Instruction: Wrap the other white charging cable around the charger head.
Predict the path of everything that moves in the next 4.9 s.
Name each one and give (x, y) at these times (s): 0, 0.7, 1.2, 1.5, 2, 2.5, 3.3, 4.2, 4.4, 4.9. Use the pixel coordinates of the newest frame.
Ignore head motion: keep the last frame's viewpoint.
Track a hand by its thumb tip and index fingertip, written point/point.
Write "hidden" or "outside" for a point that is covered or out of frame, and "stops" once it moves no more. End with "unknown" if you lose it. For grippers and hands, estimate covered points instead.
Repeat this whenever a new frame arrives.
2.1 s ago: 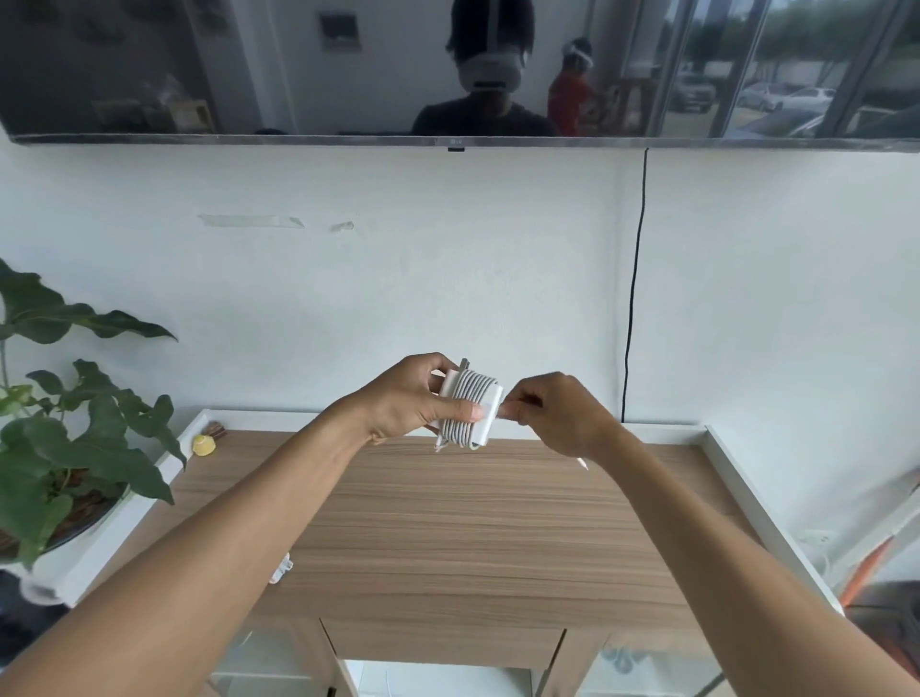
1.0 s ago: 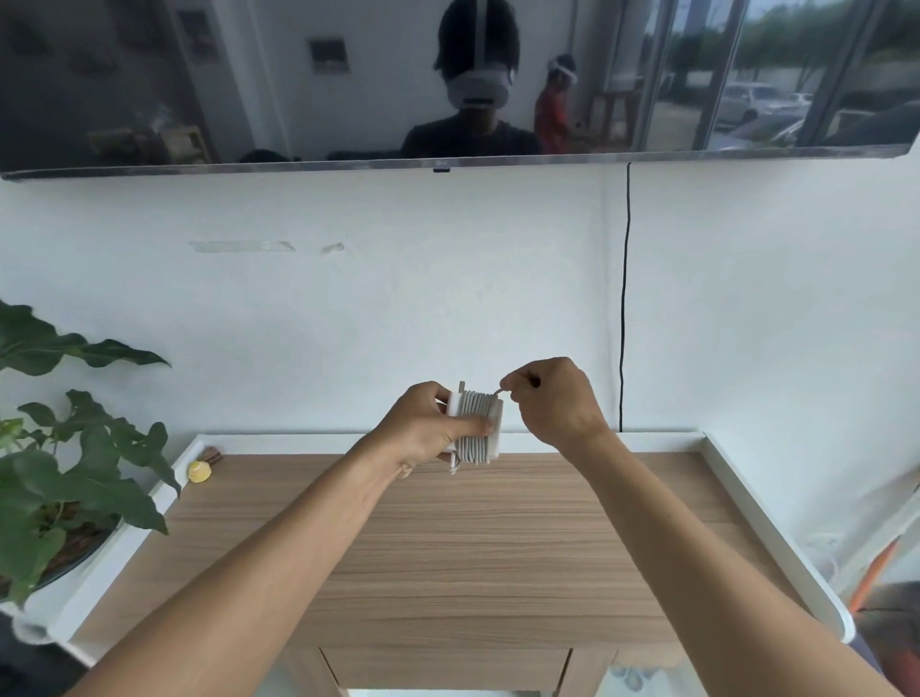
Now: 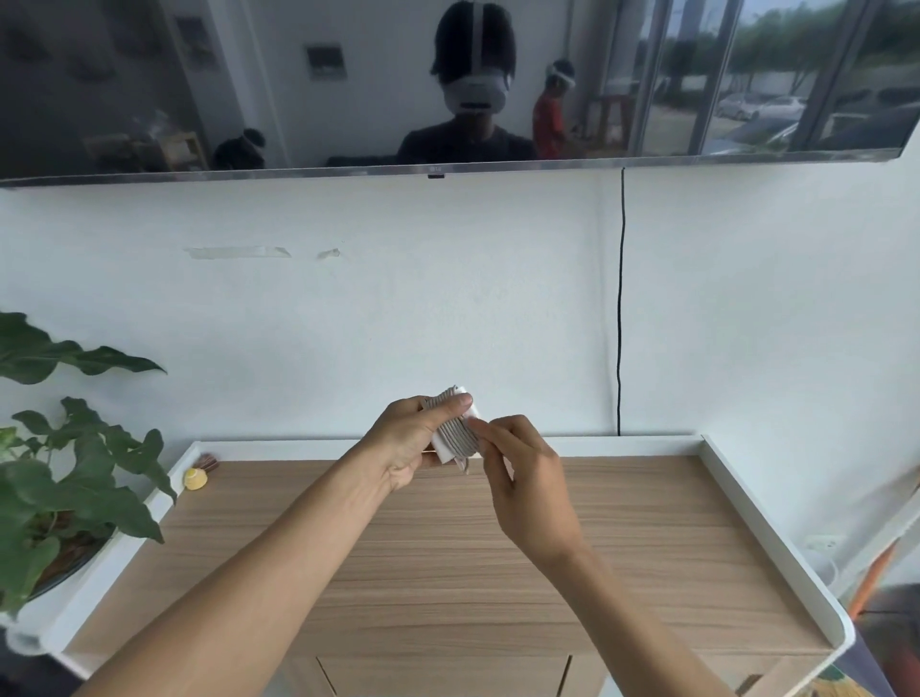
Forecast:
white charger with neatly wound cable: (453, 425) (467, 423) (452, 418) (453, 433) (461, 430) (467, 424) (507, 387) (534, 401) (528, 388) (510, 387)
left hand: (473, 402)/(463, 413) (475, 397)/(475, 409) (460, 391)/(464, 402) (466, 406)/(466, 419) (470, 404)/(476, 416) (474, 396)/(476, 409) (511, 359)/(503, 375) (541, 374)/(539, 389) (533, 361)/(532, 378) (515, 360)/(507, 376)
right hand: (488, 442)/(467, 415) (500, 413)/(489, 387) (484, 419)/(477, 382) (484, 428)/(472, 406) (493, 426)/(488, 407) (493, 410)/(486, 401) (531, 372)/(529, 378) (565, 397)/(558, 397) (559, 379)/(546, 371) (522, 383)/(533, 381)

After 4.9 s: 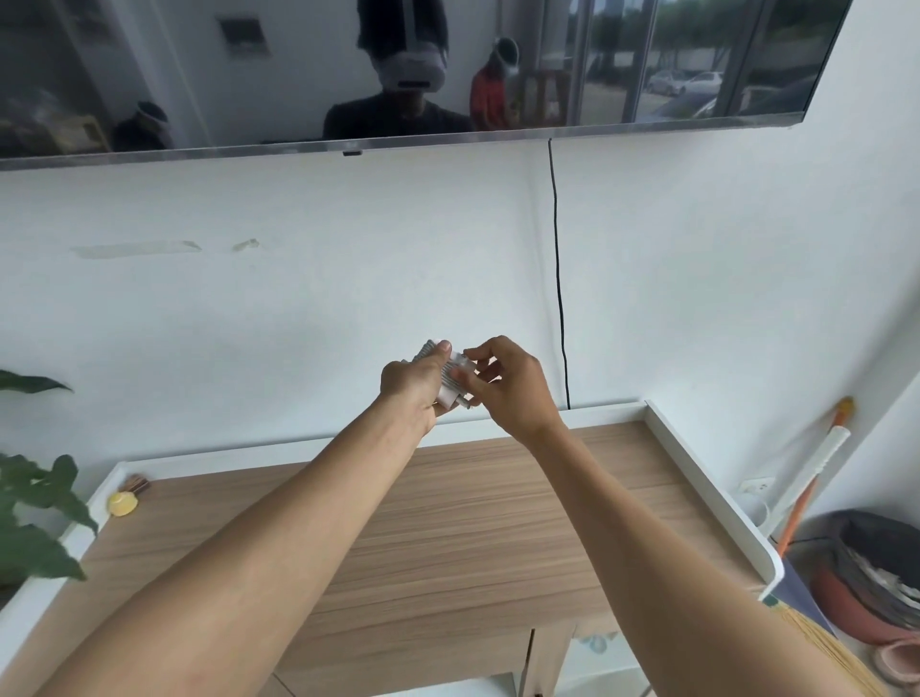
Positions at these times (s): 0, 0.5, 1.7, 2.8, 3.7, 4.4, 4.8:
white charger with neatly wound cable: (448, 374) (435, 396) (420, 403) (424, 398) (418, 410) (373, 424) (347, 453)
left hand: (452, 345)/(447, 363) (441, 369)/(443, 385) (423, 382)/(423, 396) (423, 376)/(422, 395) (416, 392)/(412, 405) (346, 410)/(363, 414) (337, 490)/(324, 424)
right hand: (459, 369)/(471, 366) (443, 389)/(456, 388) (442, 388)/(435, 389) (453, 389)/(442, 388) (415, 424)/(427, 400) (364, 458)/(383, 413) (348, 476)/(357, 432)

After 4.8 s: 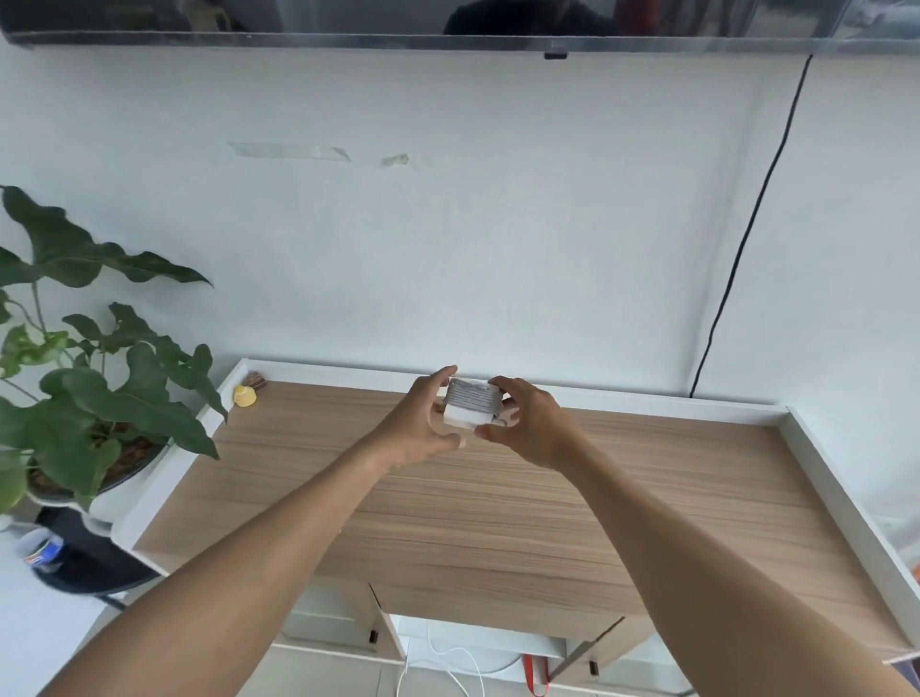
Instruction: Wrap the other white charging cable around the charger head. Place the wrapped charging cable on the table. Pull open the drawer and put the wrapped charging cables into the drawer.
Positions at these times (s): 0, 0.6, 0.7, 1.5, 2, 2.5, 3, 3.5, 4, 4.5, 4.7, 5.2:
white charger with neatly wound cable: (471, 402) (424, 482) (421, 492) (425, 515) (424, 505) (417, 507) stops
white drawer with wooden front: (492, 612) (492, 612) (492, 612) (492, 612) (492, 612) (492, 612) (492, 612) (492, 612) (495, 621) (494, 635) (492, 644) (488, 659)
left hand: (465, 440)/(455, 369) (415, 503)/(410, 453) (411, 509)/(406, 460) (407, 523)/(405, 474) (417, 499)/(411, 491) (428, 616)/(428, 619) (447, 696)/outside (432, 632)/(444, 642) (398, 606)/(425, 618) (391, 636)/(420, 644) (370, 667)/(390, 671) outside/(453, 673)
right hand: (478, 429)/(488, 384) (432, 497)/(431, 451) (428, 508)/(427, 462) (426, 530)/(433, 479) (448, 519)/(459, 507) (472, 610)/(470, 613) (492, 685)/(493, 669) (476, 628)/(487, 582) (483, 628)/(485, 583) (486, 667)/(482, 612) outside/(482, 670) outside

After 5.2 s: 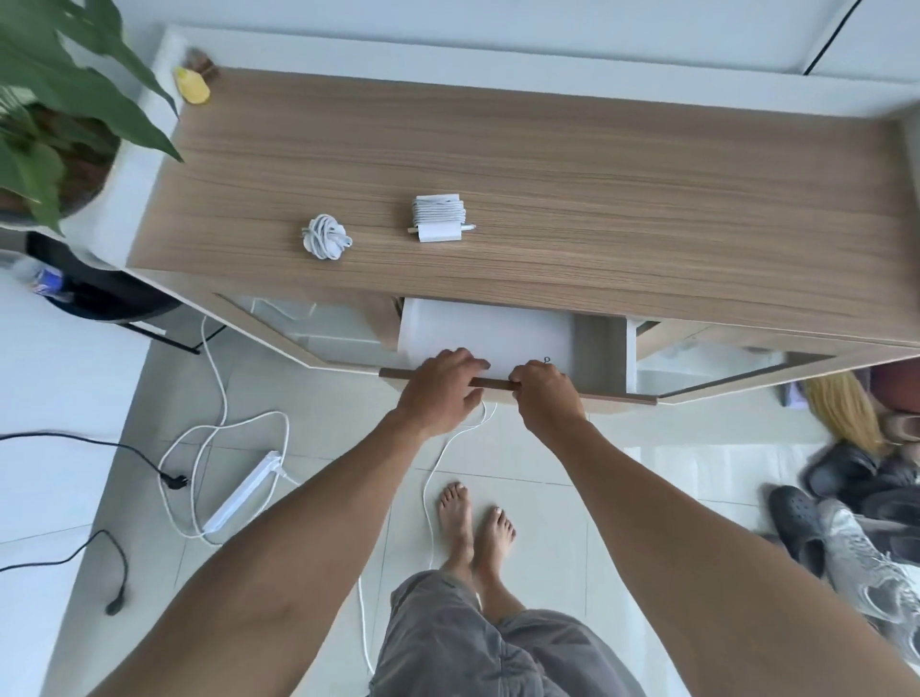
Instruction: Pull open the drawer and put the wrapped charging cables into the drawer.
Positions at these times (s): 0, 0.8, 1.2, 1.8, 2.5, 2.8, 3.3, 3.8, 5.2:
white charger with neatly wound cable: (440, 217) (440, 217) (440, 217) (440, 217) (440, 217) (440, 217) (430, 219) (458, 226) (522, 383)
white knotted charging cable bundle: (326, 237) (326, 237) (326, 237) (326, 237) (326, 237) (326, 237) (327, 230) (372, 227) (481, 368)
white drawer with wooden front: (515, 361) (512, 389) (512, 393) (511, 395) (505, 410) stops
left hand: (480, 386)/(485, 366) (474, 464)/(481, 456) (471, 480)/(478, 470) (487, 479)/(476, 467) (350, 271)/(322, 243) (348, 251)/(291, 226) (344, 241)/(306, 233) (390, 245)/(364, 227) (482, 400)/(477, 371)
right hand: (530, 391)/(515, 385) (530, 470)/(517, 463) (519, 486)/(510, 479) (511, 479)/(508, 476) (435, 251)/(438, 206) (447, 232)/(449, 175) (428, 240)/(423, 191) (448, 246)/(459, 197) (509, 396)/(532, 368)

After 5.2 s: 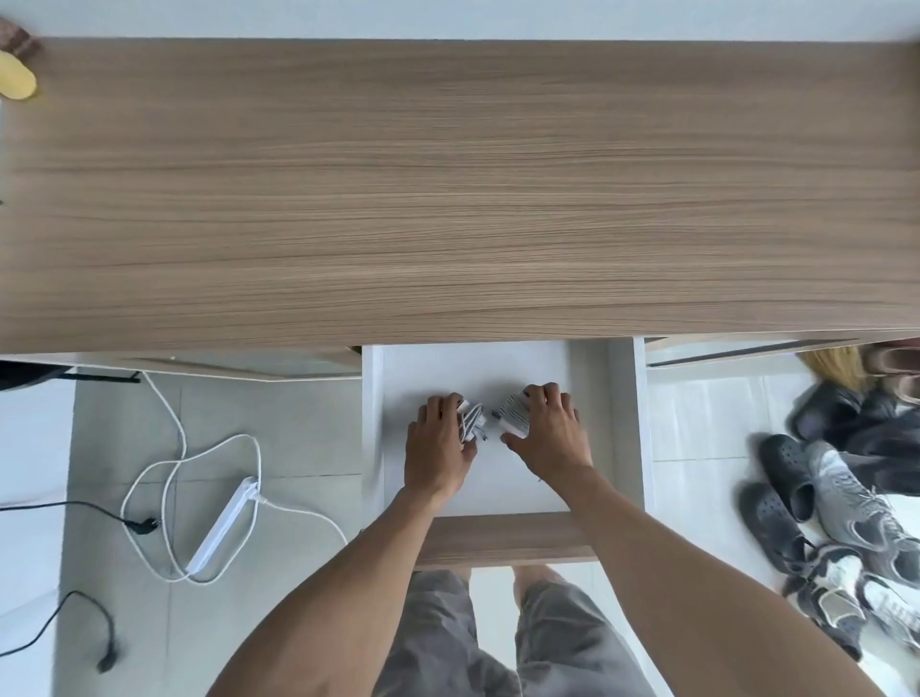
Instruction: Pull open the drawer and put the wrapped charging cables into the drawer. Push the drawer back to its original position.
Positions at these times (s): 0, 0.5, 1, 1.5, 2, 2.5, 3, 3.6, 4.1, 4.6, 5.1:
white knotted charging cable bundle: (469, 420) (476, 442) (476, 442) (476, 442) (476, 442) hidden hidden hidden hidden hidden hidden
white drawer with wooden front: (500, 453) (500, 453) (513, 457) (513, 461) (509, 413) (507, 370) (506, 363) (506, 359) (507, 350) (505, 347) hidden
left hand: (472, 441)/(461, 406) (471, 464)/(433, 403) (479, 546)/(466, 528) (461, 568)/(471, 557) (460, 482)/(466, 471) (449, 414)/(439, 418) (411, 333)/(414, 380) (423, 324)/(416, 365) (428, 330)/(428, 346) (425, 325)/(395, 352) (453, 258)/(429, 219)
right hand: (504, 433)/(525, 395) (524, 460)/(555, 398) (581, 535)/(576, 515) (596, 556)/(581, 544) (602, 484)/(582, 476) (595, 401)/(601, 395) (604, 334)/(591, 376) (578, 314)/(581, 364) (575, 331)/(564, 341) (577, 337)/(600, 331) (534, 247)/(557, 202)

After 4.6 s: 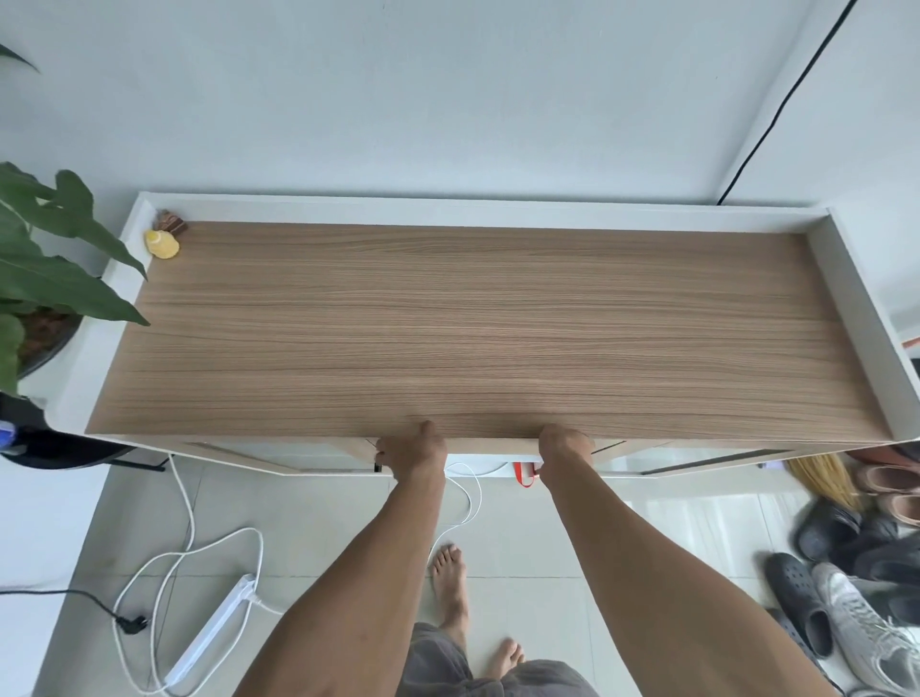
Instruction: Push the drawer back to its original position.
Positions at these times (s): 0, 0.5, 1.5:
left hand: (428, 424)/(404, 445) (452, 374)/(437, 345) (448, 373)/(432, 339)
right hand: (549, 438)/(570, 435) (512, 368)/(530, 337) (510, 365)/(526, 333)

